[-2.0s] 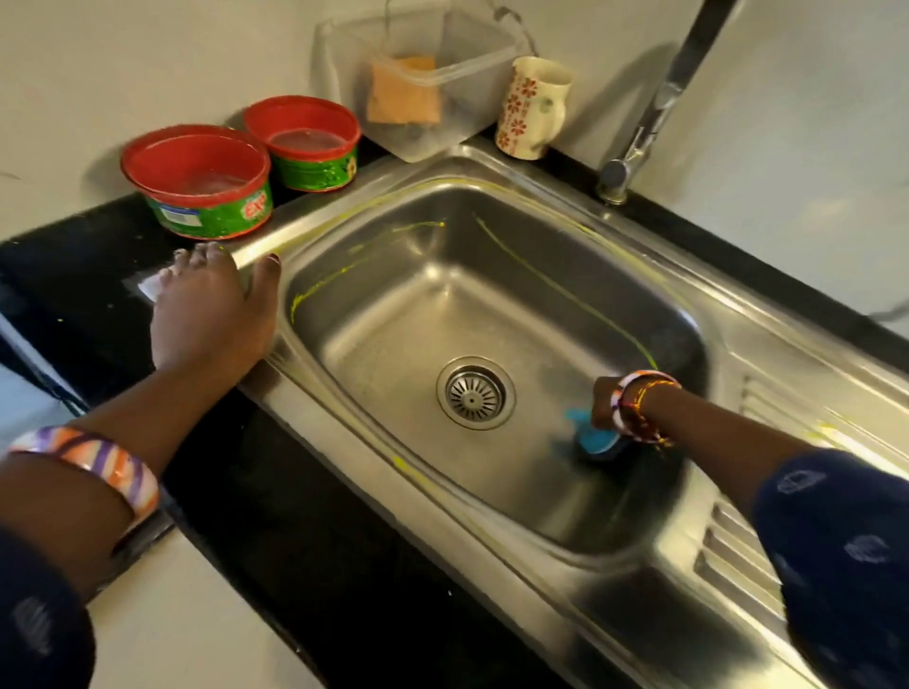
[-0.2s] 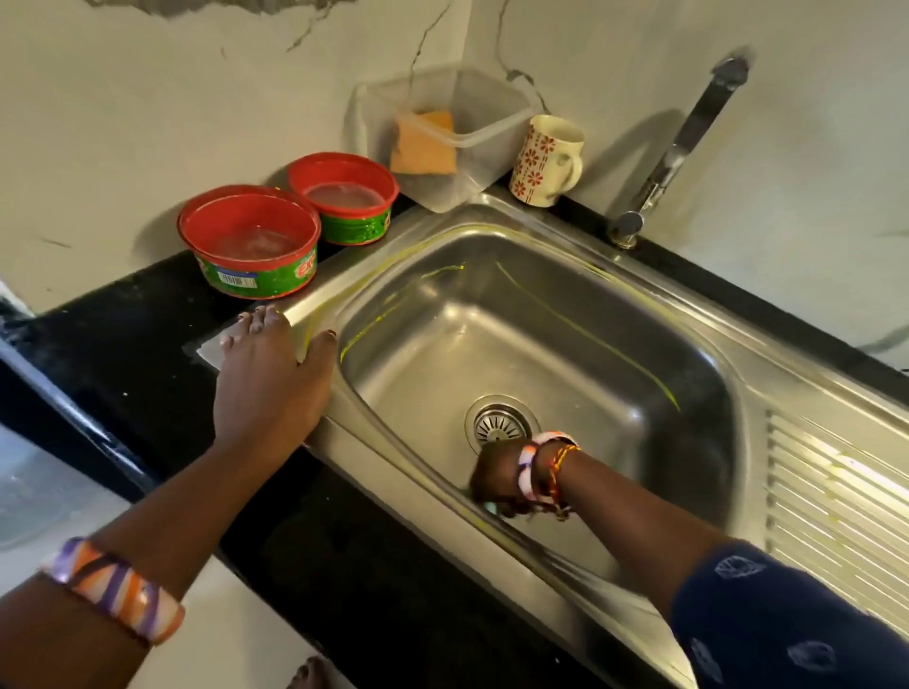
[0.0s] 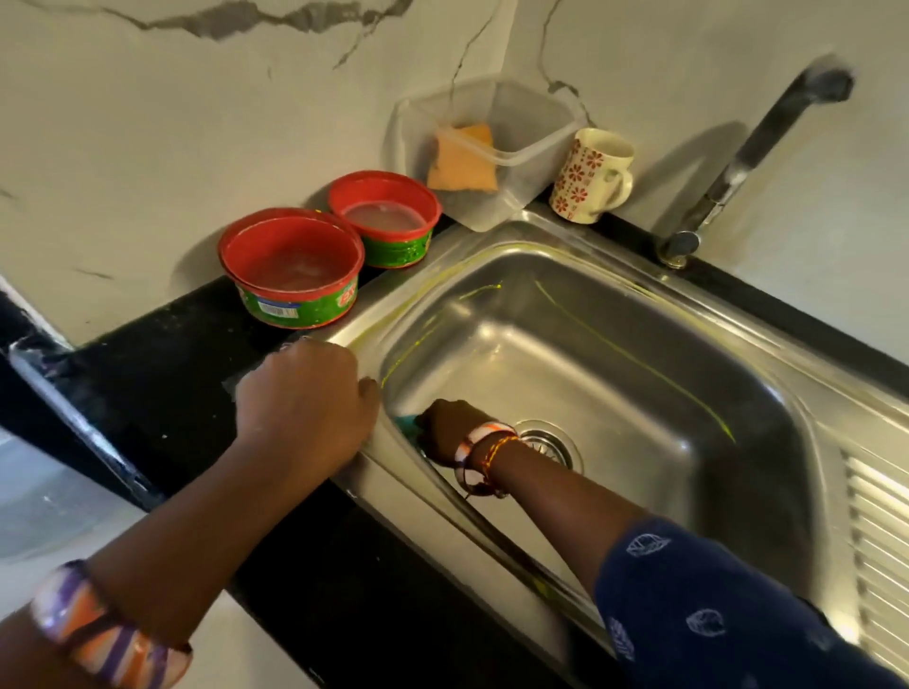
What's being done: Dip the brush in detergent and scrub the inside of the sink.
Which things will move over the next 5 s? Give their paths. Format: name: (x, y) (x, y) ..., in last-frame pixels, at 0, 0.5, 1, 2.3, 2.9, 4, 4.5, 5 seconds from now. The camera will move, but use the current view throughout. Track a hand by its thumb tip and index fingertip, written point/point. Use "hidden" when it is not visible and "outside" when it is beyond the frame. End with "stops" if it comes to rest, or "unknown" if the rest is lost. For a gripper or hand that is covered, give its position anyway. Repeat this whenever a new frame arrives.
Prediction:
blue dish brush with steel-wool head: (411, 428) (527, 346) (627, 548) (384, 187) (399, 202) (718, 396) (594, 358) (565, 350)
left hand: (375, 363)/(339, 357) (434, 320)/(414, 298) (447, 323)/(416, 304) (404, 265)/(379, 236) (403, 265)/(376, 234) (491, 289)/(485, 229) (508, 257)/(465, 248) (491, 264)/(489, 230)
right hand: (417, 428)/(421, 420) (517, 354)/(524, 342) (660, 562)/(670, 563) (400, 180)/(401, 189) (414, 198)/(423, 208) (692, 389)/(682, 384) (597, 364)/(585, 347) (570, 348)/(551, 328)

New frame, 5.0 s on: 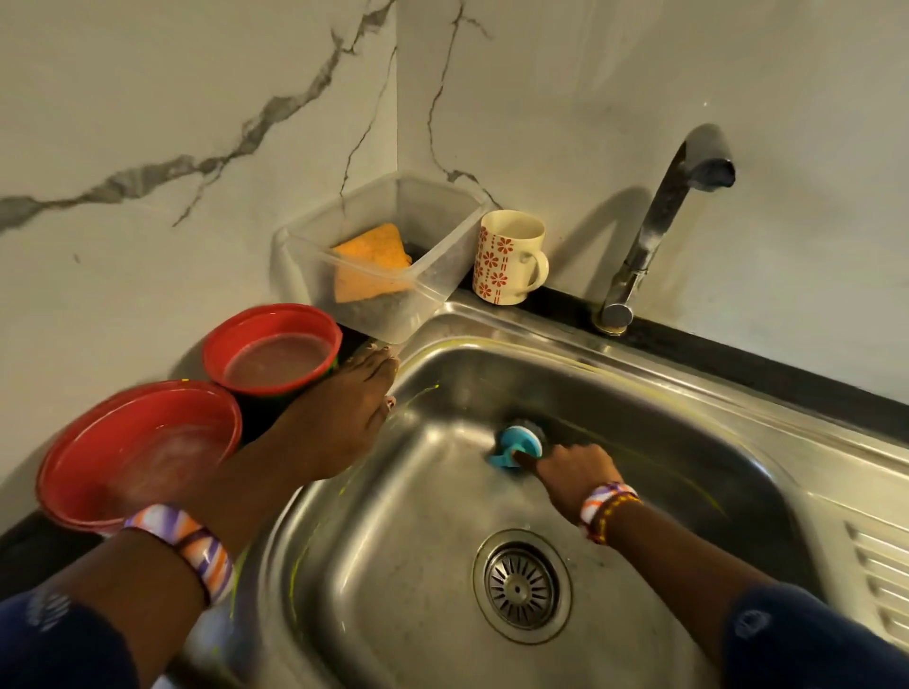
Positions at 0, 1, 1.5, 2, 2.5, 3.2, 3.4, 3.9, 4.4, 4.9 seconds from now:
blue dish brush with steel-wool head: (517, 452) (479, 424) (477, 378) (503, 449) (590, 473) (558, 438) (639, 475) (491, 415) (629, 479) (570, 471)
left hand: (397, 400)/(401, 345) (359, 419)/(365, 398) (351, 420)/(363, 403) (353, 421)/(365, 407) (352, 417)/(367, 405) (358, 422)/(369, 407) (359, 419)/(369, 406) (363, 419)/(369, 406) (359, 418)/(371, 414) (359, 416)/(359, 422)
right hand: (521, 451)/(498, 427) (504, 442)/(461, 414) (520, 453)/(478, 408) (516, 451)/(480, 415) (612, 493)/(572, 450) (582, 454)/(552, 422) (640, 490)/(608, 446) (510, 427)/(484, 399) (622, 492)/(589, 449) (591, 484)/(546, 458)

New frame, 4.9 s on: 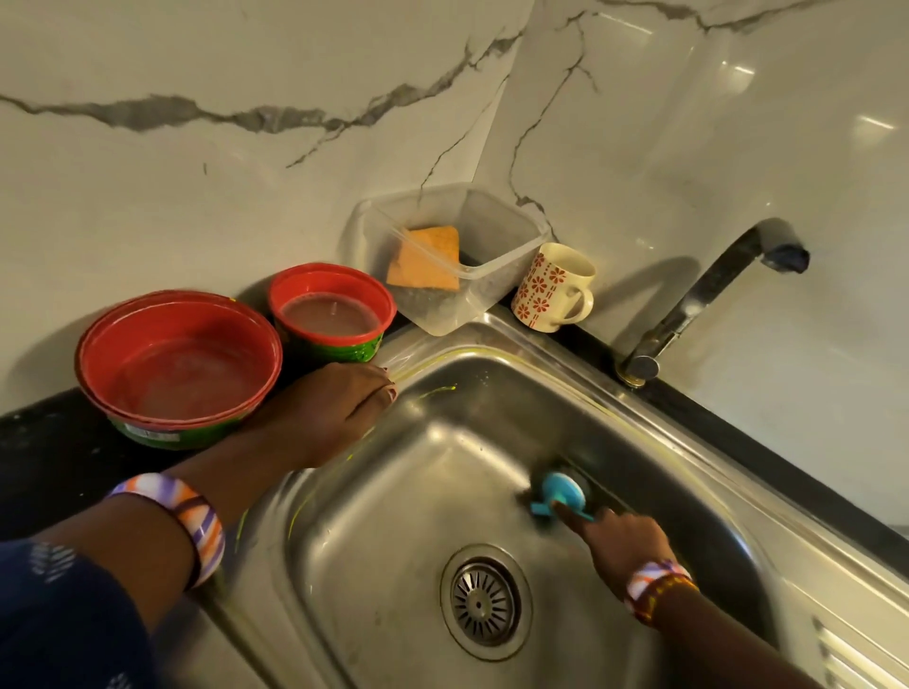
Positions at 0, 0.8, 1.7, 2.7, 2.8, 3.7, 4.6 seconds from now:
blue dish brush with steel-wool head: (562, 501) (596, 535) (643, 572) (691, 561) (685, 553) outside (645, 561)
left hand: (399, 388)/(386, 397) (402, 388)/(393, 395) (402, 385)/(389, 391) (407, 413)/(398, 383) (409, 414)/(400, 375) (406, 414)/(398, 377) (409, 423)/(401, 382)
right hand: (581, 518)/(542, 483) (598, 527)/(582, 504) (635, 582)/(617, 546) (678, 574)/(683, 555) (674, 577)/(686, 565) (643, 661)/(640, 639) (624, 571)/(619, 570)

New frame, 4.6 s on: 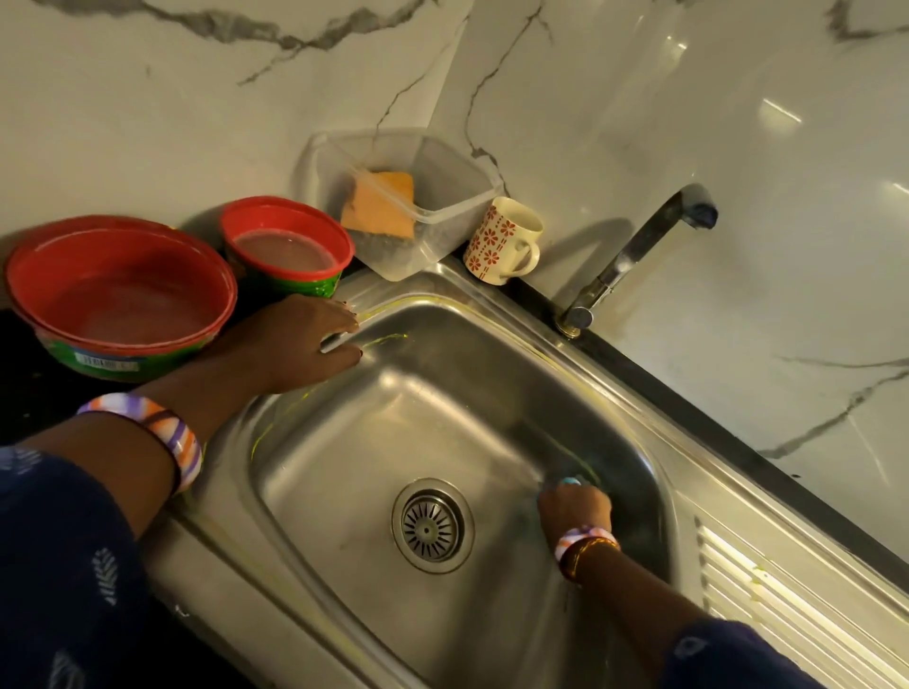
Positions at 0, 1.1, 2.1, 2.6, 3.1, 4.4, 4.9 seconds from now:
blue dish brush with steel-wool head: (571, 483) (574, 486) (291, 232) (492, 229) (577, 485) (514, 426) (520, 460)
left hand: (368, 357)/(357, 323) (368, 355)/(362, 318) (336, 328)/(333, 328) (344, 371)/(338, 333) (357, 364)/(342, 318) (363, 356)/(356, 299) (365, 358)/(361, 299)
right hand: (554, 491)/(549, 493) (562, 506)/(572, 495) (326, 234)/(315, 229) (516, 252)/(514, 203) (573, 507)/(579, 500) (529, 472)/(530, 450) (546, 534)/(547, 502)

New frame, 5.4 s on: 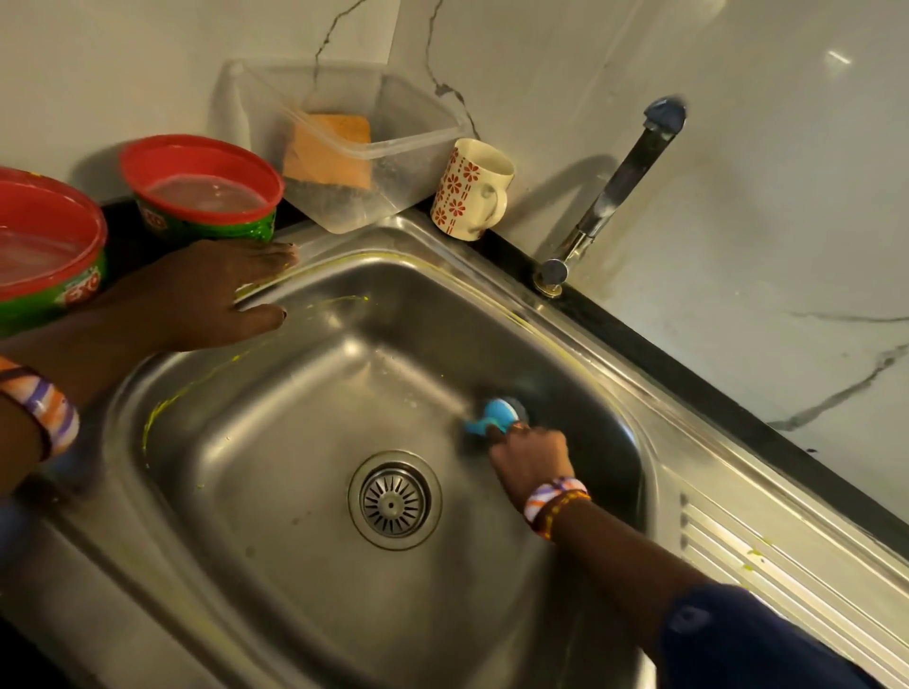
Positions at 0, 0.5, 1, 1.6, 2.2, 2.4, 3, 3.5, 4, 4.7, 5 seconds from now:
blue dish brush with steel-wool head: (496, 420) (556, 468) (380, 352) (384, 327) (385, 321) (323, 354) (227, 121) (224, 170) (290, 349) (242, 430) (370, 326)
left hand: (284, 312)/(293, 250) (286, 316)/(291, 250) (281, 312)/(294, 258) (273, 304)/(295, 256) (275, 304)/(297, 258) (281, 289)/(299, 260) (228, 259)/(187, 158) (222, 264)/(182, 159) (143, 357)/(163, 319) (22, 384)/(35, 337) (30, 383)/(51, 340)
right hand: (515, 507)/(518, 473) (543, 496)/(547, 471) (383, 366)/(368, 370) (372, 346)/(366, 355) (378, 335)/(371, 347) (340, 361)/(336, 382) (262, 147)/(230, 115) (228, 163)/(230, 155) (313, 368)/(303, 378) (275, 422)/(276, 448) (365, 336)/(368, 353)

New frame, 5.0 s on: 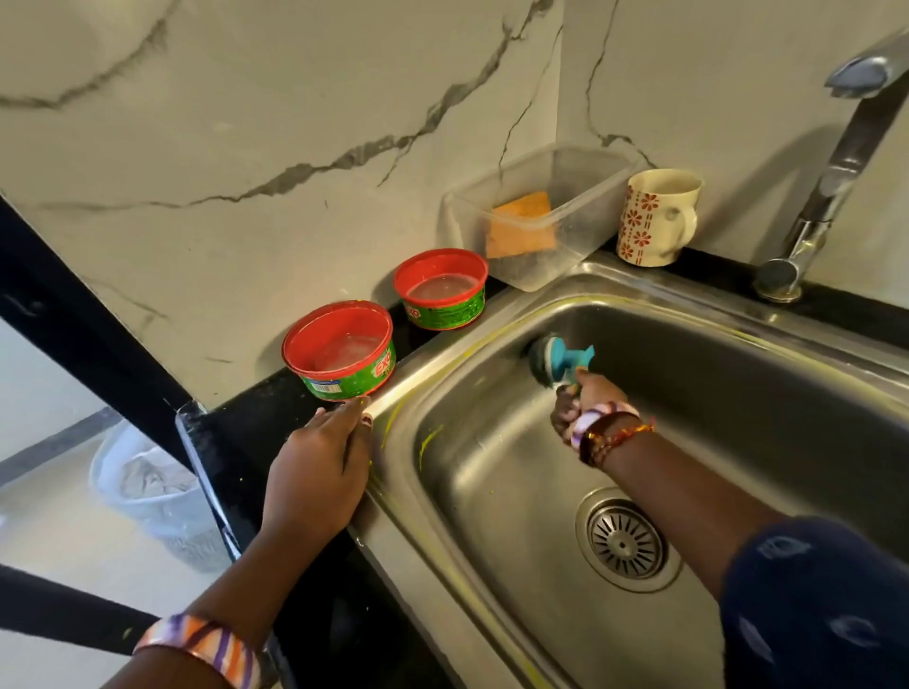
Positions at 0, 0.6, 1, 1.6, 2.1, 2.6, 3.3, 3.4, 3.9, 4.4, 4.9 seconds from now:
blue dish brush with steel-wool head: (570, 364) (486, 430) (552, 387) (473, 440) (470, 478) (474, 429) (580, 382) (557, 397) (493, 425) (457, 405) (479, 450)
left hand: (366, 419)/(371, 395) (367, 416)/(372, 398) (356, 414)/(359, 394) (354, 414)/(358, 410) (355, 412)/(360, 409) (359, 411)/(362, 401) (355, 414)/(363, 395) (356, 409)/(360, 393) (351, 409)/(359, 408) (349, 411)/(359, 411) (353, 410)/(359, 402)
right hand: (567, 373)/(571, 388) (509, 439)/(504, 449) (551, 400)/(547, 407) (501, 445)/(501, 464) (489, 474)/(497, 488) (493, 438)/(492, 452) (573, 388)/(565, 385) (559, 402)/(550, 398) (512, 426)/(503, 445) (478, 400)/(465, 418) (492, 456)/(480, 468)

